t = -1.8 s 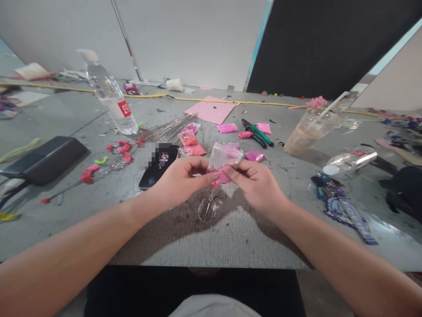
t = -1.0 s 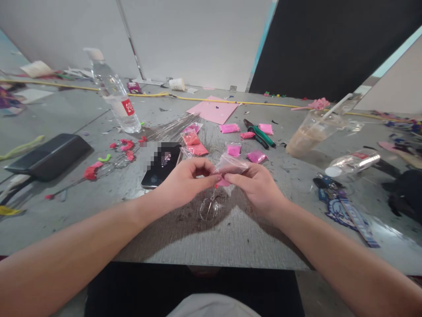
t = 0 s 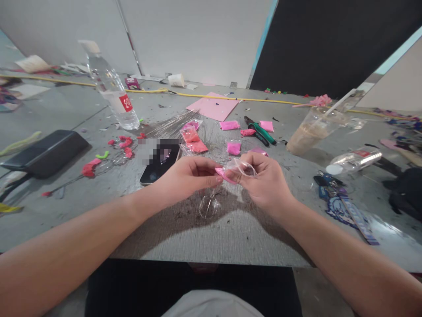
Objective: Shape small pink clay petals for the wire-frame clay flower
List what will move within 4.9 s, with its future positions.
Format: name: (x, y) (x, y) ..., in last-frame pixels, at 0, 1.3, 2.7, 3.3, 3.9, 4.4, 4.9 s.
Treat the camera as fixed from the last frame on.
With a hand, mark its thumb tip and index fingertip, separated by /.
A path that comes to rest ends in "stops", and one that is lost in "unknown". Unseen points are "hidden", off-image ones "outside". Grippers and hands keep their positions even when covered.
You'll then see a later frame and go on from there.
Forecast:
clear zip bag of pink clay: (232, 172) (230, 175) (227, 167) (226, 163) (223, 168) stops
left hand: (226, 181)/(225, 176) (224, 174)/(220, 183) (222, 173)/(220, 176) (222, 168)/(221, 172) (221, 170)/(214, 180) (221, 172)/(216, 177) (221, 171)/(213, 181)
right hand: (220, 174)/(247, 177) (222, 174)/(235, 181) (225, 165)/(233, 177) (218, 174)/(227, 177) (227, 167)/(229, 181) (221, 168)/(230, 178) (221, 171)/(227, 177)

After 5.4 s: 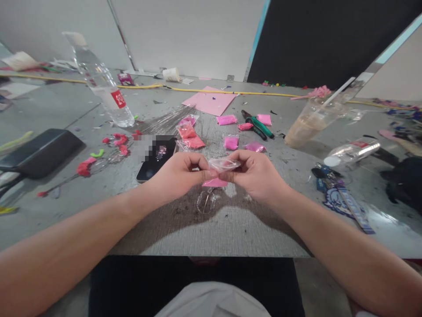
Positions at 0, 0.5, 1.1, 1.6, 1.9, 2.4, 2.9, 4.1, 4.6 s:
clear zip bag of pink clay: (218, 173) (218, 162) (218, 165) (218, 170) (217, 166) (218, 167) (216, 156) (221, 167) (222, 163)
left hand: (219, 175)/(208, 180) (215, 166)/(213, 159) (216, 166)/(213, 163) (216, 172)/(214, 172) (214, 166)/(214, 165) (212, 168)/(212, 169) (216, 162)/(213, 156) (219, 167)/(213, 168) (218, 163)/(212, 164)
right hand: (213, 177)/(224, 171) (213, 168)/(215, 165) (218, 164)/(216, 166) (216, 171)/(221, 174) (218, 166)/(218, 164) (219, 170)/(220, 163) (217, 166)/(216, 164) (219, 168)/(221, 152) (214, 172)/(221, 150)

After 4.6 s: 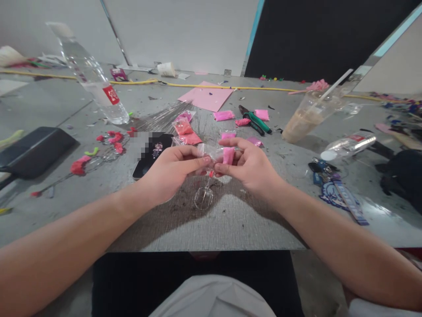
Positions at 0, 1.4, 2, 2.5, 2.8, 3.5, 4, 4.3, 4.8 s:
clear zip bag of pink clay: (218, 159) (220, 155) (218, 163) (217, 167) (216, 168) (216, 166) (209, 165) (218, 169) (215, 173)
left hand: (215, 159)/(208, 160) (215, 161)/(209, 160) (217, 167)/(212, 166) (214, 163)/(205, 170) (216, 167)/(207, 171) (211, 161)/(204, 167) (209, 153)/(203, 149) (214, 165)/(210, 154) (214, 165)/(212, 166)
right hand: (211, 168)/(218, 146) (213, 165)/(222, 157) (217, 161)/(222, 157) (217, 158)/(222, 161) (213, 165)/(221, 165) (216, 161)/(219, 160) (212, 173)/(220, 174) (219, 159)/(221, 164) (222, 166)/(222, 167)

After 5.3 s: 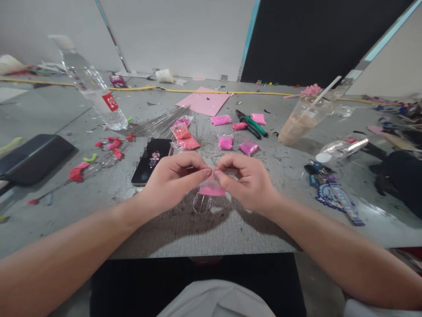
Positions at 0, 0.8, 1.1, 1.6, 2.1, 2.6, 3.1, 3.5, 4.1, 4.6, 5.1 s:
clear zip bag of pink clay: (212, 183) (211, 187) (210, 185) (210, 185) (209, 181) (214, 163) (213, 164) (212, 161) (214, 161) (204, 158) (211, 166)
left hand: (210, 173)/(207, 178) (211, 172)/(207, 176) (211, 169)/(208, 173) (207, 168)/(206, 173) (207, 166)/(200, 176) (211, 168)/(212, 156) (211, 171)/(209, 171) (212, 169)/(211, 168) (207, 166)/(204, 165) (215, 178)/(209, 174) (219, 182)/(210, 185)
right hand: (216, 174)/(219, 180) (212, 174)/(214, 171) (214, 172)/(215, 172) (210, 172)/(215, 172) (213, 170)/(227, 175) (213, 167)/(218, 172) (210, 169)/(214, 174) (208, 171)/(211, 173) (223, 159)/(218, 164) (211, 168)/(222, 177) (204, 189)/(218, 191)

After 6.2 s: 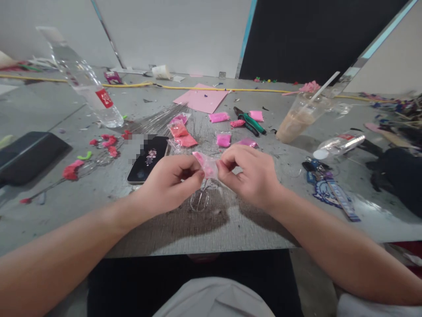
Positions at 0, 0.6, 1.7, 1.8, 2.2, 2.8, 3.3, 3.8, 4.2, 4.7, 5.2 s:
clear zip bag of pink clay: (208, 166) (204, 166) (196, 159) (195, 158) (198, 168) (198, 173) (198, 173) (199, 172) (203, 175) (203, 176) (210, 179)
small pink clay lump: hidden hidden (235, 162) (233, 161) (225, 157) (212, 169) (211, 171) (205, 173) (206, 166) (207, 167) (208, 169)
left hand: (205, 174)/(191, 187) (214, 182)/(213, 146) (204, 166)/(202, 151) (202, 165)/(202, 150) (210, 176)/(206, 158) (211, 181)/(209, 165) (213, 183)/(209, 167) (214, 180)/(211, 163) (211, 168)/(209, 165) (210, 167)/(207, 166) (209, 162)/(208, 166)
right hand: (220, 164)/(229, 174) (215, 164)/(207, 162) (236, 158)/(237, 156) unknown

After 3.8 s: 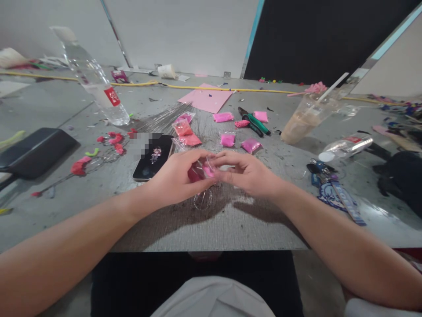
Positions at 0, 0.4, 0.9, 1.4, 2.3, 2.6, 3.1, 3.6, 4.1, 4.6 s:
clear zip bag of pink clay: (203, 171) (208, 173) (208, 174) (214, 178) (218, 179) (216, 182) (215, 172) (216, 175) (217, 174) (213, 173)
left hand: (218, 179)/(215, 162) (215, 167)/(214, 164) (214, 166)/(212, 165) (214, 161)/(213, 165) (214, 165)/(211, 167) (212, 168)/(210, 172) (213, 166)/(208, 169) (213, 166)/(210, 168) (215, 167)/(211, 168) (210, 161)/(207, 165)
right hand: (213, 176)/(206, 170) (215, 168)/(209, 165) (215, 168)/(221, 159) (217, 165)/(219, 156) (217, 167)/(217, 155) (213, 169)/(213, 160) (214, 165)/(217, 155) (216, 163)/(224, 156) (215, 165)/(220, 157) (214, 162)/(223, 155)

